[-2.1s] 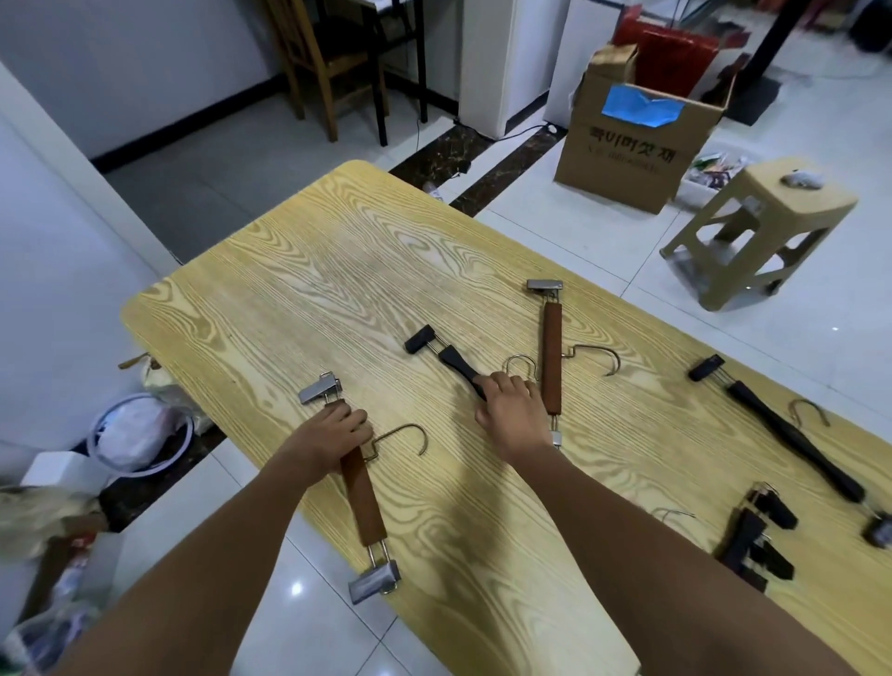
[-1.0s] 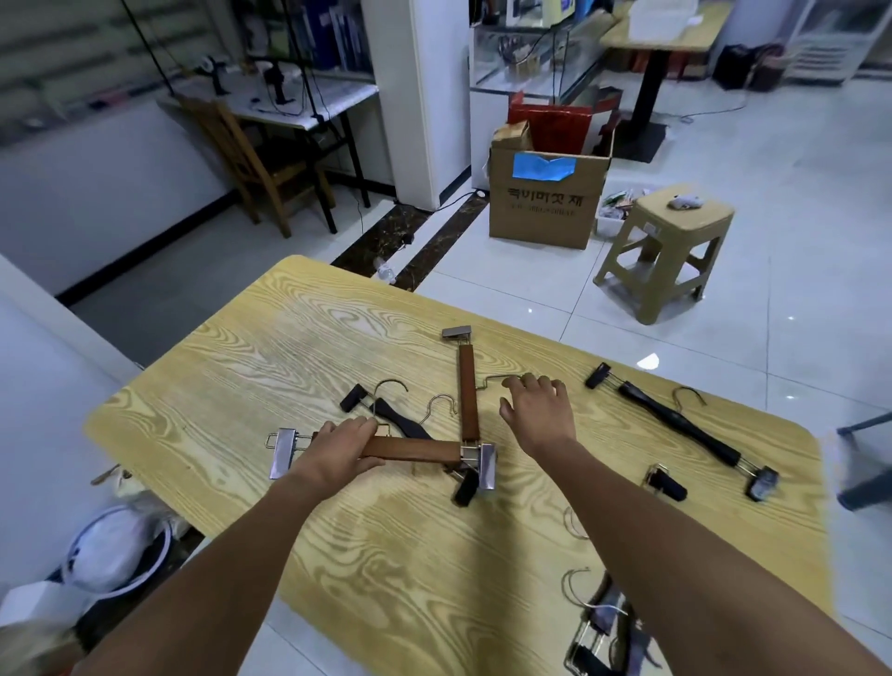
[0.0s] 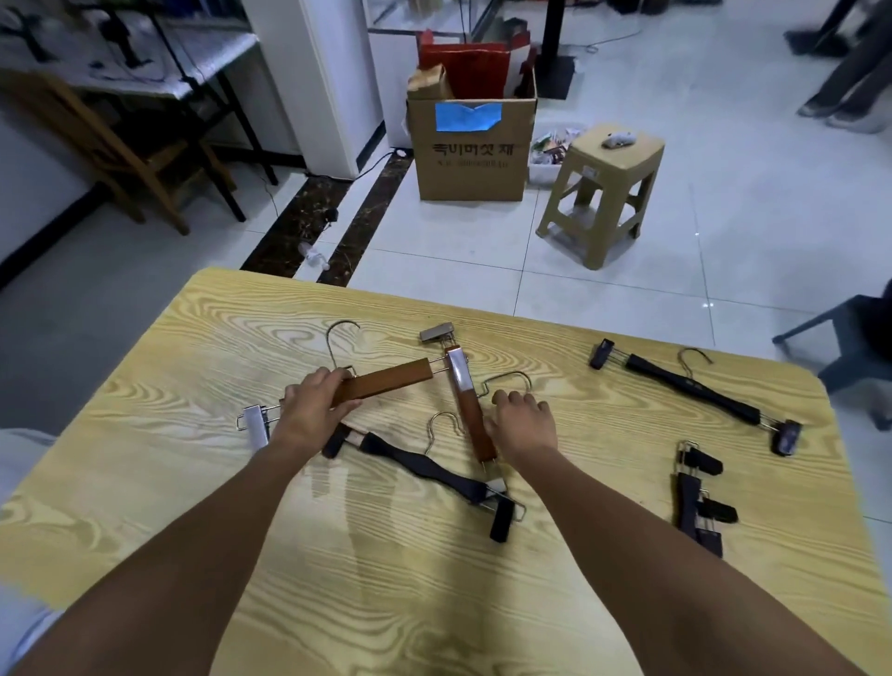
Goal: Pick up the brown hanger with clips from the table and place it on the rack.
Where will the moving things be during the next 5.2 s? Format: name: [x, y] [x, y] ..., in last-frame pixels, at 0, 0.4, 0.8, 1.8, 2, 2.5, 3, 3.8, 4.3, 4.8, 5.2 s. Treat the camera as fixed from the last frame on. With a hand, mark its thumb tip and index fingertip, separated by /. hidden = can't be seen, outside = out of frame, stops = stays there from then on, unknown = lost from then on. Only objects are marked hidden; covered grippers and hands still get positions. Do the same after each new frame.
brown wooden clip hanger: [360, 386] [368, 373] [359, 363] [346, 316] [306, 332] [27, 491] hidden hidden hidden hidden hidden
brown wooden clip hanger: [471, 411] [466, 401] [471, 384] [450, 395] [432, 413] [314, 532] outside hidden hidden hidden hidden
left hand: [359, 396]/[346, 374] [367, 382]/[358, 363] [354, 374]/[347, 354] [344, 329]/[330, 302] [307, 344]/[288, 315] [38, 517]/outside unknown
right hand: [488, 413]/[500, 399] [460, 415]/[490, 406] [498, 393]/[495, 383] [440, 402]/[465, 378] [421, 424]/[439, 393] [308, 561]/[317, 495] outside unknown

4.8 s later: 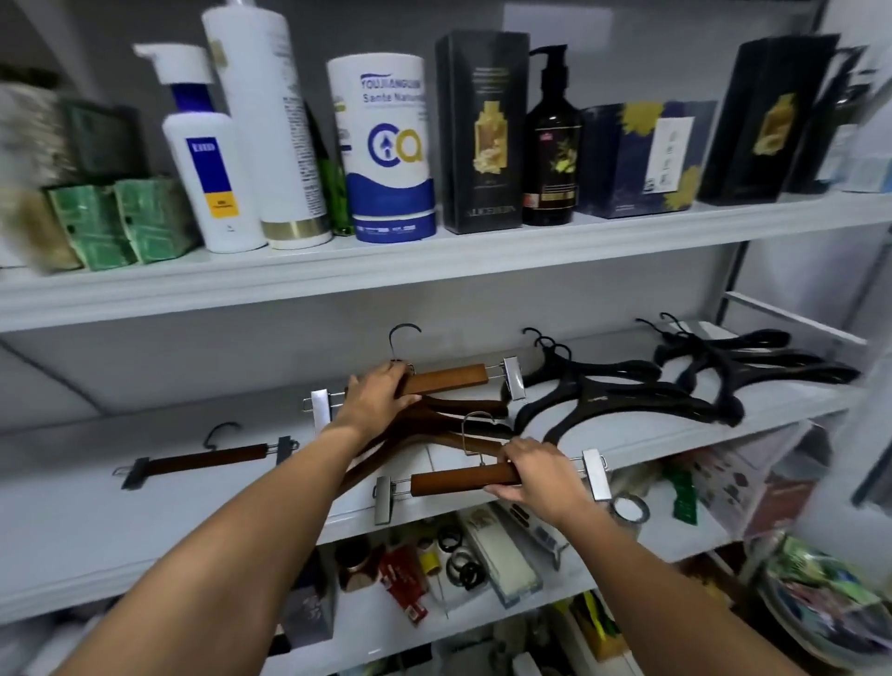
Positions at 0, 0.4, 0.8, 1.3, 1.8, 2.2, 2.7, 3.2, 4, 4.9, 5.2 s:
brown wooden clip hanger: [418, 382] [371, 380] [332, 381] [236, 396] [132, 439] [123, 453] [131, 454] [151, 465] [123, 459] [143, 450] [143, 450]
brown wooden clip hanger: [488, 475] [437, 447] [402, 443] [313, 461] [214, 495] [189, 510] [174, 506] [168, 497] [172, 499] [193, 490] [193, 490]
left hand: [419, 392]/[406, 365] [368, 398]/[359, 381] [330, 399]/[317, 382] [261, 413]/[257, 395] [186, 454]/[187, 434] [183, 471]/[186, 453] [187, 471]/[192, 452] [201, 486]/[208, 466] [156, 483]/[176, 457] [194, 436]/[196, 407] [266, 388]/[281, 357]
right hand: [482, 484]/[501, 461] [433, 455]/[445, 435] [399, 450]/[410, 432] [317, 469]/[335, 449] [226, 504]/[254, 484] [203, 522]/[232, 501] [196, 521]/[219, 501] [190, 509]/[210, 489] [187, 509]/[231, 451] [218, 453]/[243, 410] [291, 395]/[311, 366]

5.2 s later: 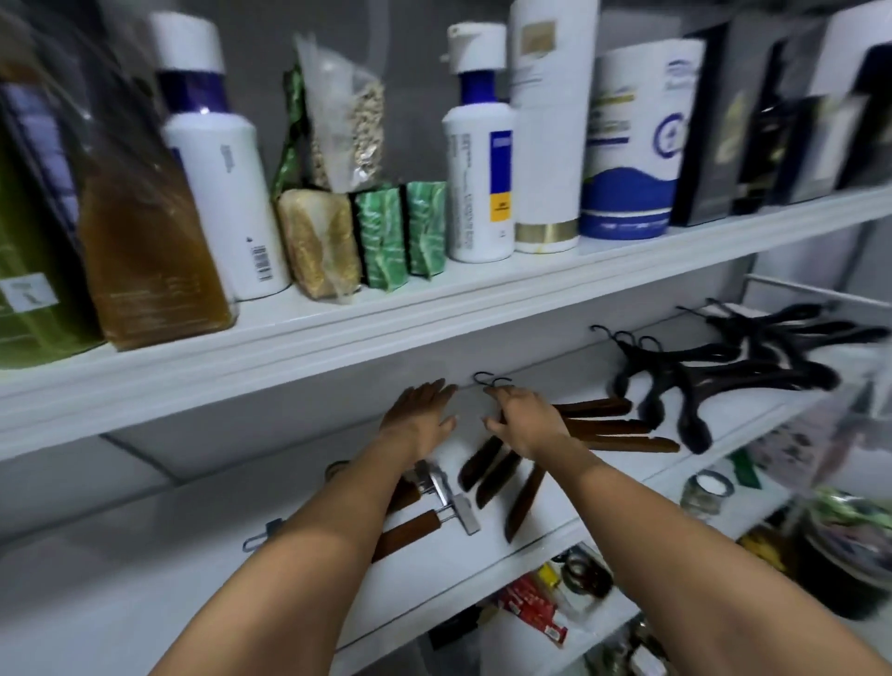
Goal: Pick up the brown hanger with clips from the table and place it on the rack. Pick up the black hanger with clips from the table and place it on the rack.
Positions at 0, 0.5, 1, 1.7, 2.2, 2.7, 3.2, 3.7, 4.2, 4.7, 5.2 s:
left hand: [455, 412]/[452, 377] [657, 370]/[648, 336] outside/[888, 328] outside outside unknown
right hand: [484, 416]/[486, 383] [668, 381]/[679, 354] outside outside outside unknown

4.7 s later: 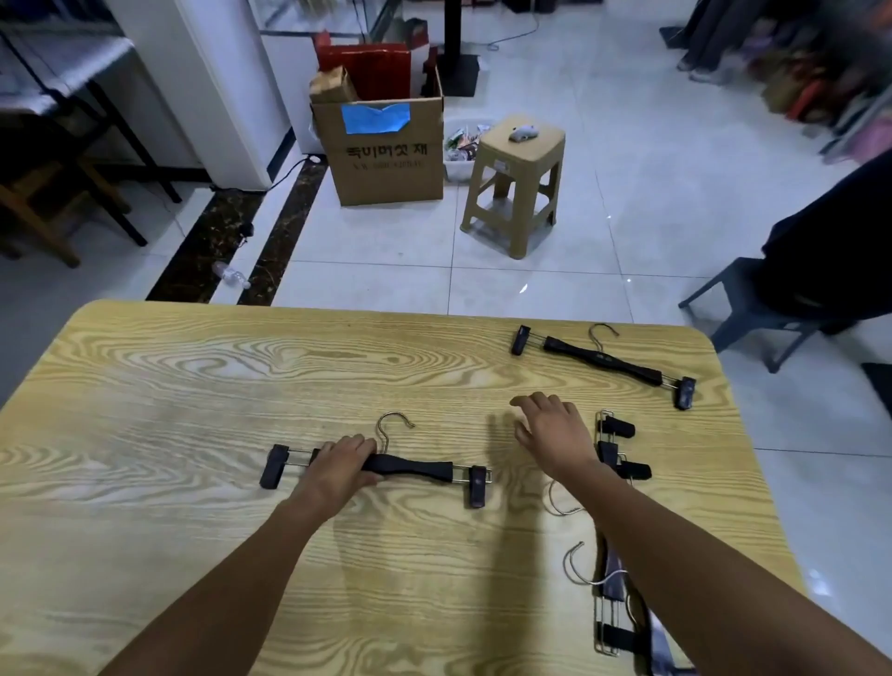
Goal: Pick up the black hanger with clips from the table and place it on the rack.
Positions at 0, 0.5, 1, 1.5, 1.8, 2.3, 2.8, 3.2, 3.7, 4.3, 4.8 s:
black clip hanger: [381, 464] [471, 389] [523, 378] [514, 383] [505, 383] [480, 396] [347, 593] outside hidden hidden hidden
black clip hanger: [602, 360] [602, 360] [599, 361] [594, 363] [599, 337] [563, 312] [428, 375] outside hidden hidden hidden
left hand: [384, 470]/[375, 451] [471, 397]/[461, 383] [526, 383]/[516, 368] [517, 389]/[504, 373] [508, 389]/[494, 374] [487, 405]/[466, 388] [360, 584]/[327, 590] outside unknown
right hand: [514, 417]/[512, 397] [609, 379]/[613, 362] [623, 370]/[621, 354] [629, 388]/[622, 360] [624, 345]/[624, 335] [573, 317]/[588, 306] [448, 416]/[474, 365] outside unknown

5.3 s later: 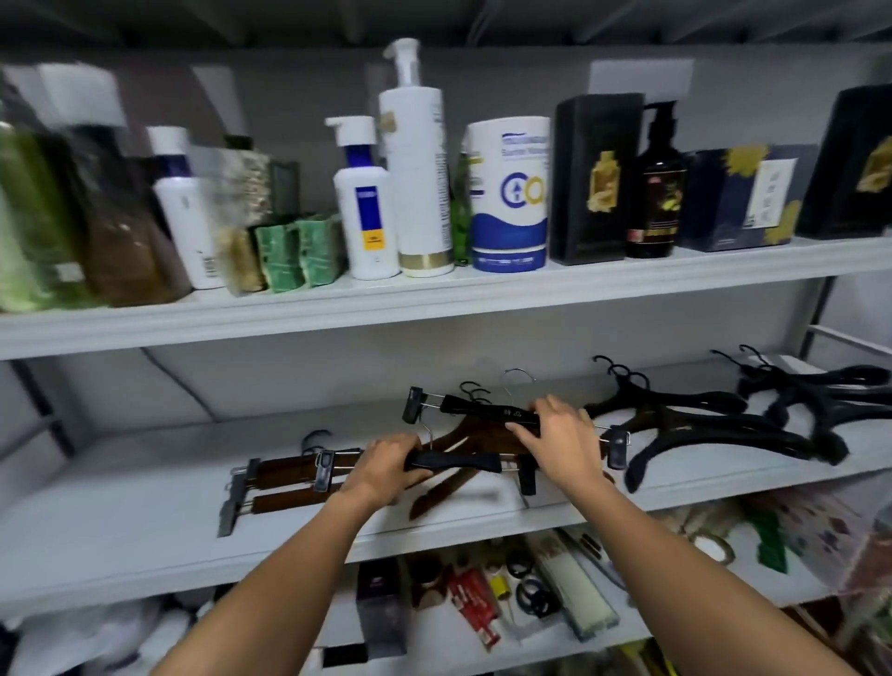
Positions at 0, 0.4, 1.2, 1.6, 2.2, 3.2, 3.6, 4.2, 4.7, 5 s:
black clip hanger: [429, 460] [303, 476] [213, 453] [182, 455] [135, 473] [113, 479] [122, 482] [141, 483] [153, 483] [153, 483]
black clip hanger: [513, 415] [403, 426] [306, 403] [282, 410] [245, 432] [171, 480] [151, 502] stops
left hand: [430, 467]/[418, 458] [309, 481]/[302, 466] [214, 459]/[205, 451] [180, 460]/[174, 452] [136, 480]/[129, 473] [46, 462]/[63, 451] [110, 486]/[122, 472] [114, 486]/[125, 469] [206, 422]/[222, 398] [314, 419]/[334, 392]
right hand: [509, 420]/[532, 412] [384, 429]/[414, 416] [289, 403]/[313, 395] [266, 415]/[286, 410] [217, 432]/[238, 429] [135, 477]/[160, 464] [115, 496]/[141, 482] [127, 496]/[162, 460] [240, 434]/[258, 414] [348, 434]/[374, 417]

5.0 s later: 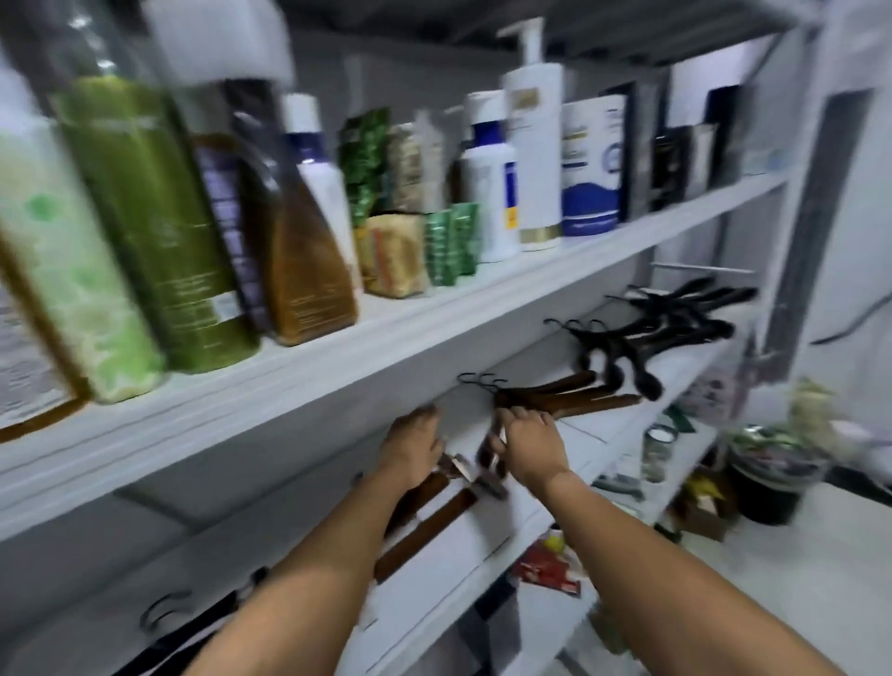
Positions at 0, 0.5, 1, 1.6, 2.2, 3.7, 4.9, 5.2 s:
left hand: [441, 432]/[439, 400] [729, 374]/[713, 341] outside outside outside outside outside outside
right hand: [489, 430]/[494, 406] [810, 391]/[810, 365] outside outside outside outside outside outside

